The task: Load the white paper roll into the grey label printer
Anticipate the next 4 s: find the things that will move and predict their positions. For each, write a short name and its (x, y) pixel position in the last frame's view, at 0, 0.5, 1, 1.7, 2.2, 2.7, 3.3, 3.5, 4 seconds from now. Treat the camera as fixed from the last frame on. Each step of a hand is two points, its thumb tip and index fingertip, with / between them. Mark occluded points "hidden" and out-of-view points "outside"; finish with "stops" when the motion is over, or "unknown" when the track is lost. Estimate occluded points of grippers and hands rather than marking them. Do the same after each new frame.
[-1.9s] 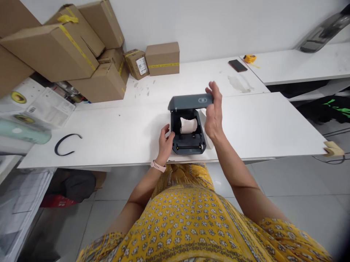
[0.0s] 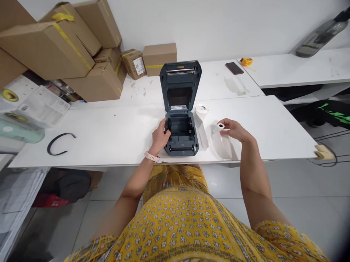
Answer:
grey label printer: (180, 115) (180, 115) (182, 114) (181, 114) (180, 114) (180, 127) (181, 130) stops
thick white paper roll: (202, 114) (202, 114) (190, 121) (178, 128) (179, 127) hidden hidden hidden hidden
left hand: (168, 132)/(167, 118) (167, 132)/(166, 117) (168, 131)/(165, 118) (168, 131)/(167, 120) (168, 130)/(165, 120) (161, 130)/(162, 125) (173, 141)/(166, 131) (173, 141)/(167, 131) (174, 160)/(173, 162)
right hand: (217, 133)/(218, 127) (208, 119)/(208, 105) unknown

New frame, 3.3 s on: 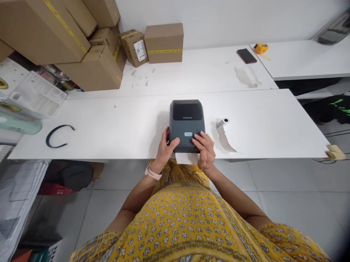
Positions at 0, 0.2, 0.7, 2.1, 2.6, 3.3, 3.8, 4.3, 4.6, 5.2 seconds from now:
grey label printer: (187, 126) (187, 127) (187, 128) (187, 127) (187, 128) (185, 131) (186, 134) (187, 129) (188, 132) (188, 128)
left hand: (178, 138)/(170, 127) (178, 138)/(172, 127) (179, 158)/(177, 159) (176, 139)/(172, 129) (177, 139)/(174, 130) (187, 162)/(182, 168) (188, 164)/(184, 167) (176, 158)/(166, 145) (172, 152)/(170, 137) (156, 123)/(160, 104)
right hand: (203, 152)/(190, 140) (202, 152)/(190, 142) (209, 150)/(194, 140) (197, 137)/(202, 126) (197, 138)/(202, 124) (194, 141)/(185, 135) (199, 144)/(191, 130) (209, 150)/(207, 134) (210, 150)/(207, 133) (215, 123)/(213, 97)

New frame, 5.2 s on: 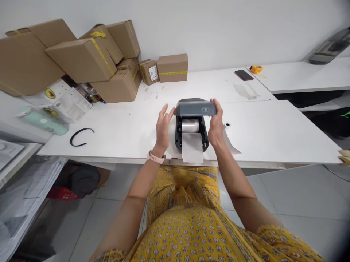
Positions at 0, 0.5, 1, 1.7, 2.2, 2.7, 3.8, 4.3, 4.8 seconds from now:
grey label printer: (192, 122) (191, 110) (193, 111) (191, 112) (192, 112) (192, 112) (193, 111) stops
thin white paper roll: (226, 127) (226, 127) (226, 127) (226, 127) (226, 127) (225, 126) hidden hidden (191, 123)
thick white paper roll: (190, 126) (190, 126) (189, 124) (215, 107) (211, 110) stops
left hand: (166, 115)/(169, 104) (182, 120)/(181, 113) (181, 120)/(179, 114) (182, 120)/(173, 108) (182, 120)/(173, 109) (183, 119)/(176, 111) (184, 121)/(183, 117) (181, 122)/(183, 117) (191, 128)/(187, 131)
right hand: (214, 116)/(212, 99) (206, 66)/(209, 58) (185, 132)/(181, 120) (220, 118)/(208, 104) (211, 118)/(208, 108) (226, 130)/(222, 124) unknown

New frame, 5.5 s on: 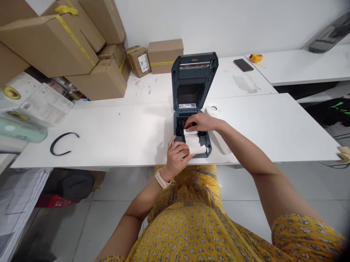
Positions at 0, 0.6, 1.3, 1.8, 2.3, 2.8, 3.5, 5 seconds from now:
grey label printer: (192, 111) (192, 111) (191, 129) (192, 131) (192, 130) (192, 131) (192, 131) (194, 109)
left hand: (193, 152)/(191, 155) (187, 160)/(194, 162) (191, 165)/(192, 164) (189, 160)/(186, 150) (173, 163)/(178, 165) (198, 161)/(194, 169) (170, 148)/(172, 137) (182, 121)/(174, 111)
right hand: (187, 131)/(185, 130) (218, 47)/(212, 39) (203, 150)/(195, 140) (196, 156)/(192, 144) (213, 154)/(199, 143) (208, 152)/(198, 144) (214, 146)/(205, 133) (188, 120)/(185, 124)

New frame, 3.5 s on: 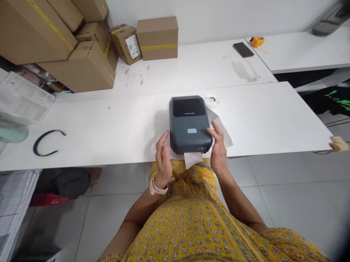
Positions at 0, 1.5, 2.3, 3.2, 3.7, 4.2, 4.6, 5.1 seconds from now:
grey label printer: (189, 124) (190, 100) (189, 103) (187, 103) (187, 103) (188, 100) (189, 99) (190, 102)
thin white paper roll: hidden (189, 124) (191, 126) (222, 118) stops
thick white paper roll: (211, 103) (211, 103) (211, 103) (211, 103) (211, 102) (192, 120) (185, 121) (186, 119)
left hand: (166, 145)/(168, 133) (178, 114)/(169, 102) (175, 114)/(167, 101) (174, 113)/(169, 102) (174, 113)/(175, 104) (174, 113)/(176, 108) stops
right hand: (213, 142)/(203, 127) (185, 113)/(181, 117) (189, 124)/(182, 127) (221, 123)/(216, 116) (210, 111)/(206, 98) (197, 125)/(188, 110) (186, 130)/(180, 118) (216, 30)/(207, 40)

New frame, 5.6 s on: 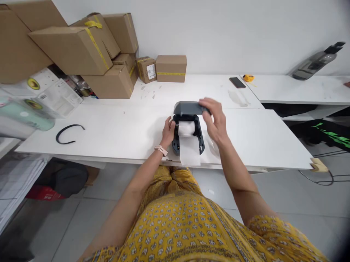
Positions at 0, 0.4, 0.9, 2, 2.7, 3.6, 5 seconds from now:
grey label printer: (189, 127) (189, 131) (189, 130) (190, 129) (189, 129) (189, 129) (189, 115)
right hand: (205, 113)/(195, 104) (200, 143)/(195, 138) (197, 144)/(202, 133) (201, 141)/(194, 136) (193, 140)/(188, 139) (205, 142)/(204, 127) (185, 125)/(182, 118)

